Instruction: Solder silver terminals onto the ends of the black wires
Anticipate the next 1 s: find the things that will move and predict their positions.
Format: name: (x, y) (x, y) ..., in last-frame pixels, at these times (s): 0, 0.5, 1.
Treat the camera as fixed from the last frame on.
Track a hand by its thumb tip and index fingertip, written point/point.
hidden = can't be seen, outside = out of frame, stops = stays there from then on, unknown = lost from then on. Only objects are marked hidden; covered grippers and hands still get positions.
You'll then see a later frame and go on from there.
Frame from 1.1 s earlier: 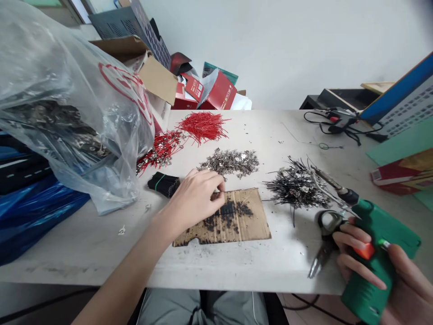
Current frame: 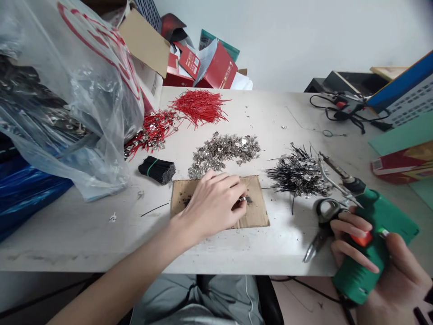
left hand: (244, 198)/(241, 200) (245, 198)/(240, 200) (236, 197)/(231, 197)
right hand: (395, 239)/(357, 211) (386, 240)/(363, 212) (392, 243)/(361, 212)

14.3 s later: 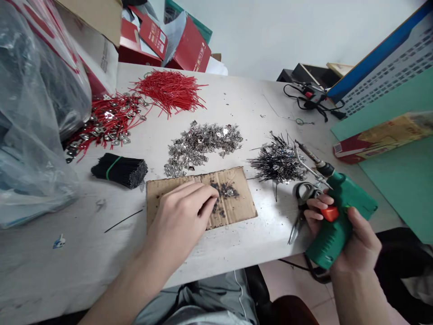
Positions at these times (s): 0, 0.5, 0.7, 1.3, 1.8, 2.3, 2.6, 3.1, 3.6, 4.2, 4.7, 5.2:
green soldering gun: (344, 206) (345, 208) (346, 208) (345, 210) (344, 211) (344, 209) (346, 212) (355, 211) stops
short black wire: (221, 193) (221, 193) (219, 195) (215, 199) (215, 199) (226, 196) (232, 194) (278, 164) hidden hidden hidden hidden
small silver terminal: (230, 191) (230, 191) (230, 191) (230, 191) (230, 191) (230, 191) (234, 192) (277, 164) hidden hidden hidden hidden
small silver terminal: hidden hidden hidden hidden hidden hidden hidden hidden hidden (211, 156) (228, 194) (231, 194)
left hand: (213, 196)/(218, 201) (213, 198)/(218, 200) (211, 199)/(218, 198) (123, 222)/(128, 224) (126, 215)/(127, 225) (206, 199)/(207, 199) (215, 199)/(217, 203) (264, 161)/(261, 166) (199, 150)/(202, 149) (211, 159)/(208, 162) (232, 196)/(227, 198) (220, 194)/(214, 189)

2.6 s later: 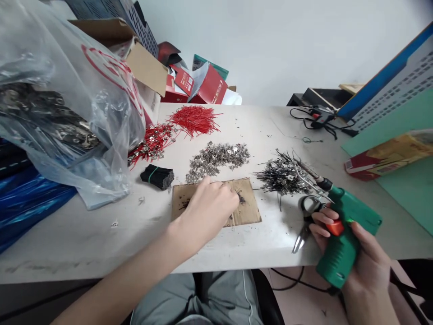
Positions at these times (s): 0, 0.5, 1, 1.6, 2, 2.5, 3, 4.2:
green soldering gun: (348, 223) (357, 223) (357, 223) (355, 223) (356, 223) (355, 224) (353, 223) hidden
short black wire: (238, 200) (275, 175) hidden hidden hidden hidden hidden hidden
small silver terminal: (242, 200) (278, 176) hidden hidden hidden hidden hidden hidden
small silver terminal: hidden hidden hidden (222, 168) (235, 199) stops
left hand: (224, 203)/(225, 207) (263, 172)/(262, 177) (213, 163)/(215, 162) (222, 170)/(220, 173) (238, 201)/(234, 202) (227, 196)/(223, 193) (195, 199)/(194, 205) (213, 202)/(217, 206)
right hand: (350, 223)/(337, 209) (361, 223)/(351, 207) (361, 226)/(351, 209) (357, 227)/(351, 213) (360, 226)/(355, 216) (360, 228)/(352, 214) (359, 230)/(352, 215) unknown

